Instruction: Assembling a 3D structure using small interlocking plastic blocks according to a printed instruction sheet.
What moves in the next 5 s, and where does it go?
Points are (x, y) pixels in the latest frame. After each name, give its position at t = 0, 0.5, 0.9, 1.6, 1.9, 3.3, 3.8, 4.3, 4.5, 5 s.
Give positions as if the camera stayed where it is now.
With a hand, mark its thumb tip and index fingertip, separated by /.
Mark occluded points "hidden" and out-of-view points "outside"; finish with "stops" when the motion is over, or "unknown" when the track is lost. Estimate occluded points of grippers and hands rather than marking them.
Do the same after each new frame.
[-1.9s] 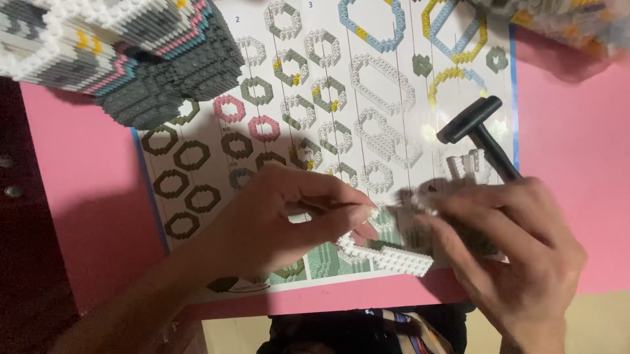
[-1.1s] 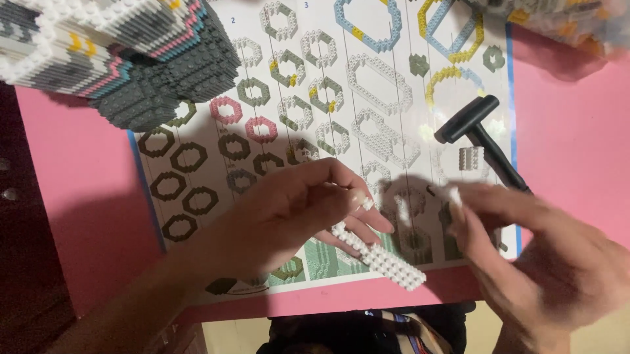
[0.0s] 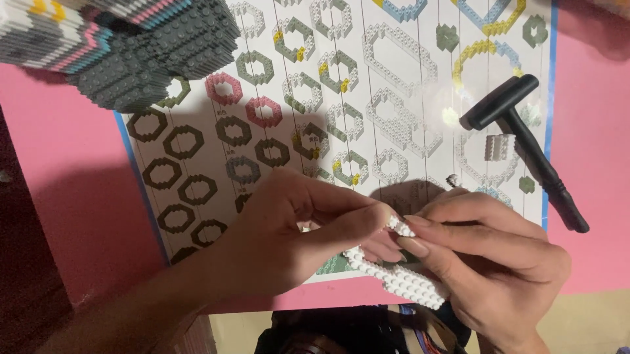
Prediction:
white block assembly: (386, 273) (383, 273) (381, 272) (376, 268) (376, 264) (392, 255) (399, 246) (396, 250) (394, 256) (392, 259)
small white block: (403, 229) (403, 230) (403, 230) (396, 229) (393, 225) (411, 243) (399, 210) (395, 207) (400, 215) (401, 219)
small white block: (453, 181) (453, 181) (453, 181) (453, 181) (453, 181) (453, 181) (453, 181) (459, 187) (456, 232) (426, 238)
left hand: (384, 217)/(407, 234) (387, 218)/(404, 240) (385, 217)/(404, 238) (383, 219)/(402, 237) (382, 217)/(399, 231) (407, 246)/(394, 253) (382, 217)/(394, 206) (380, 214)/(392, 212) (389, 214)/(403, 230) (389, 225)/(399, 229)
right hand: (410, 245)/(420, 220) (413, 242)/(420, 225) (416, 242)/(420, 224) (417, 242)/(411, 224) (403, 240)/(408, 221) (409, 250)/(426, 232) (492, 208)/(505, 203) (462, 194)/(476, 193) (450, 245)/(466, 227) (418, 253)/(419, 231)

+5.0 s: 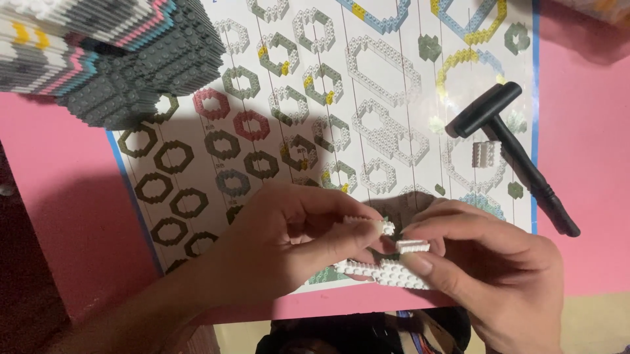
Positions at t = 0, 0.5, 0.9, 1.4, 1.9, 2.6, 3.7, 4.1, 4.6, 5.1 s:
white block assembly: (379, 268) (376, 264) (372, 263) (372, 267) (374, 267) (372, 271) (361, 267) (361, 272) stops
small white block: (387, 228) (384, 224) (379, 219) (378, 223) (381, 222) (382, 228) (377, 226) (375, 228) stops
small white block: (412, 246) (412, 238) (406, 241) (420, 236) (446, 234) (419, 247) (388, 247) (383, 244) stops
left hand: (374, 235)/(386, 237) (369, 224)/(388, 231) (365, 220)/(383, 235) (367, 221)/(386, 243) (370, 224)/(389, 240) (369, 226)/(390, 235) (367, 225)/(385, 229) stops
right hand: (406, 260)/(406, 239) (409, 244)/(413, 231) (412, 242)/(409, 234) (410, 250)/(422, 230) (434, 239)/(440, 231) (412, 260)/(431, 243) (400, 259)/(393, 233) (387, 252)/(374, 231) (386, 248)/(370, 228) (392, 249)/(376, 229)

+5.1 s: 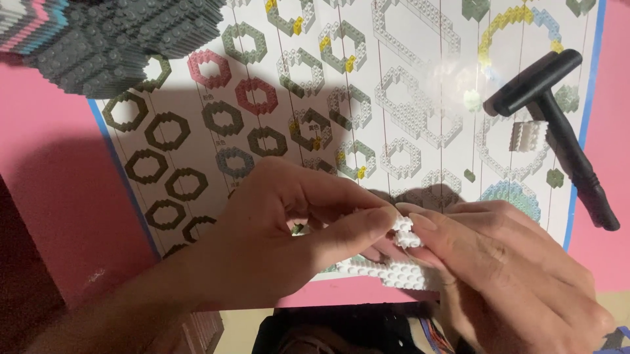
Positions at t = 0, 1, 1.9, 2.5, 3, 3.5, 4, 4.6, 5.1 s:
white block assembly: (382, 269) (378, 235) (389, 249) (397, 263) (400, 259) (398, 265) (396, 264) (394, 264) (399, 241)
small white block: (408, 239) (410, 246) (423, 247) (431, 231) (427, 231) (416, 231) (416, 231) (413, 230) (436, 229)
left hand: (391, 220)/(414, 227) (401, 241)/(412, 233) (400, 242)/(412, 234) (392, 213)/(407, 231) (415, 233)/(415, 235) (402, 223)/(410, 249) (405, 225)/(416, 241) (403, 225)/(410, 252) (421, 243)/(412, 249)
right hand: (423, 245)/(403, 220) (428, 263)/(415, 232) (408, 257)/(410, 243) (434, 237)/(436, 236) (448, 236)/(428, 245) (437, 231)/(429, 251) (437, 230)/(427, 253) (434, 229)/(426, 250) (436, 231)/(423, 242)

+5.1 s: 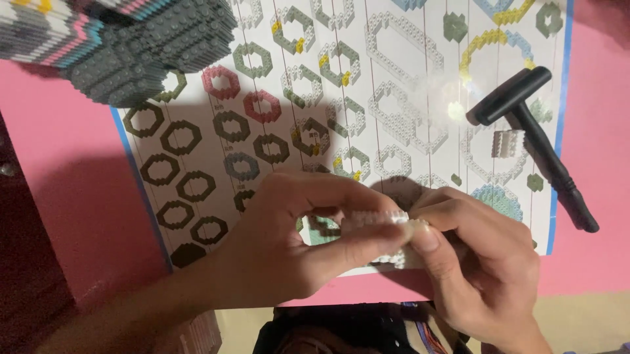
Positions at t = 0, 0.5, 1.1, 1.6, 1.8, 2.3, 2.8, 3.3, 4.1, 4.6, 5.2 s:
white block assembly: (384, 236) (361, 216) (361, 204) (364, 213) (366, 210) (373, 229) (371, 239) (367, 240) (370, 240) (371, 239) (372, 227)
small white block: (417, 225) (379, 183) (370, 167) (376, 172) (380, 170) (391, 198) (392, 208) (390, 209) (389, 208) (390, 205) (394, 196)
small white block: (508, 149) (508, 149) (478, 148) (476, 155) (475, 159) (477, 196) (426, 228) (427, 232) (418, 230) (419, 232) (440, 225)
small white block: (509, 137) (509, 137) (490, 137) (500, 132) stops
left hand: (401, 236)/(395, 242) (356, 173)/(367, 172) (345, 155)/(373, 153) (354, 166)/(378, 164) (360, 167)/(379, 172) (374, 186)/(387, 209) (377, 199)/(391, 209) (373, 196)/(390, 206) (369, 192)/(392, 200) (366, 189)/(395, 203) (371, 185)/(395, 195)
right hand: (418, 227)/(407, 239) (503, 168)/(516, 179) (479, 155)/(494, 154) (465, 168)/(521, 155) (466, 167)/(498, 160) (488, 207)/(491, 192) (437, 236)/(430, 221) (420, 244)/(425, 215) (417, 245)/(423, 217) (417, 238)/(418, 221) (434, 235)/(448, 218)

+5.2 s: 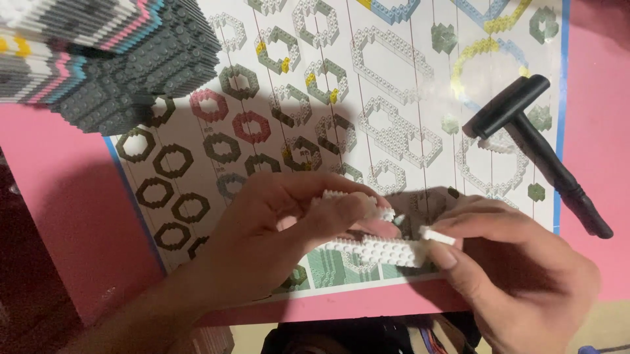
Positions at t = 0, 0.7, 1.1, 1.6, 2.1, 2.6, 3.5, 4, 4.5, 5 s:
white block assembly: (366, 242) (364, 217) (381, 212) (378, 206) stops
small white block: (438, 236) (480, 216) (469, 211) (468, 215) (474, 215) (461, 216) (438, 197) (445, 190) hidden hidden
left hand: (360, 204)/(388, 211) (368, 214)/(386, 196) (368, 210)/(377, 182) (370, 202)/(365, 166) (370, 197)/(361, 154) (383, 211)/(363, 168) (395, 236)/(357, 170) (394, 247)/(364, 164) (388, 212)/(370, 152) (367, 222)/(373, 155)
right hand: (432, 246)/(446, 229) (490, 234)/(484, 194) (478, 216)/(475, 199) (466, 220)/(472, 207) (477, 221)/(475, 205) (462, 218)/(471, 207) (436, 207)/(456, 192) (455, 201)/(465, 187) (472, 221)/(482, 201) unknown

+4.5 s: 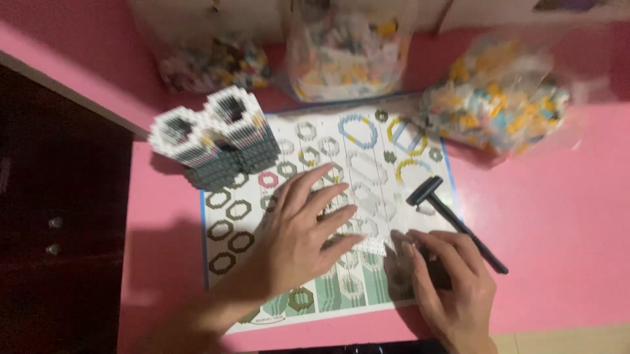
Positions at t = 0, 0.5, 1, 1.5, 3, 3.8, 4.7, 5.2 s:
clear bag of tiny multicolored blocks: (212, 64) (212, 64) (212, 64) (213, 63) (322, 176) (330, 197) (318, 177) (314, 186)
left hand: (363, 238)/(353, 206) (352, 260)/(354, 211) (350, 239)/(334, 180) (350, 240)/(336, 199) (224, 158)/(300, 114) (259, 172)/(305, 148) (243, 166)/(285, 134) (250, 174)/(292, 148)
right hand: (413, 249)/(416, 237) (310, 156)/(298, 134) (224, 62)/(240, 46) (221, 39)/(194, 32) (372, 259)/(368, 252) (375, 217)/(387, 221) (408, 209)/(408, 198) (351, 205)/(344, 212)

